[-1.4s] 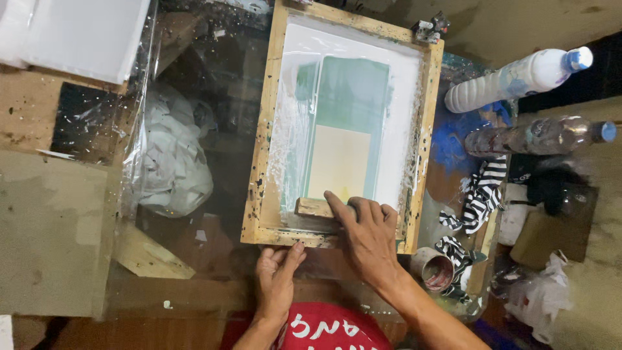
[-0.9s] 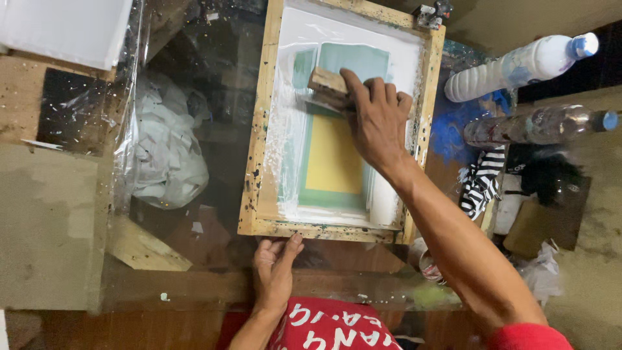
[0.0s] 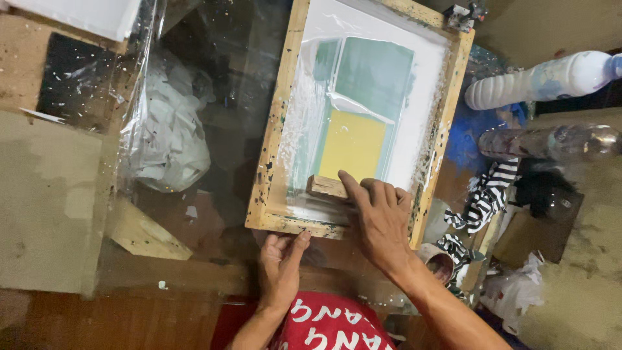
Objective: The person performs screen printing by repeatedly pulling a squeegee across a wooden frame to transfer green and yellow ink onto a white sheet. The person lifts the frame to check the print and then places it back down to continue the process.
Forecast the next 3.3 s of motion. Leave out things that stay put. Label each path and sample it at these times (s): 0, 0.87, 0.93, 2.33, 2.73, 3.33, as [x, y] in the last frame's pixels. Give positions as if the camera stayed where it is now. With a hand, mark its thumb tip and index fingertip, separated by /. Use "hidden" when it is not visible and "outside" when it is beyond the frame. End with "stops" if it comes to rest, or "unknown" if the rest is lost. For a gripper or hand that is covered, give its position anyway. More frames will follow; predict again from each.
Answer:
wooden squeegee: [348, 192] [362, 115] [367, 97] hidden outside outside
wooden screen printing frame: [360, 117] [361, 117] [360, 116] hidden [590, 41] [600, 82]
small white sheet: hidden hidden hidden [350, 151] [353, 153] [298, 163]
left hand: [306, 239]/[300, 243] [306, 240]/[300, 244] [306, 239]/[297, 248] [337, 106]/[338, 101] [343, 109]/[344, 106] [238, 140]/[241, 131]
right hand: [357, 209]/[348, 174] [365, 142]/[363, 102] [369, 126]/[368, 83] unknown

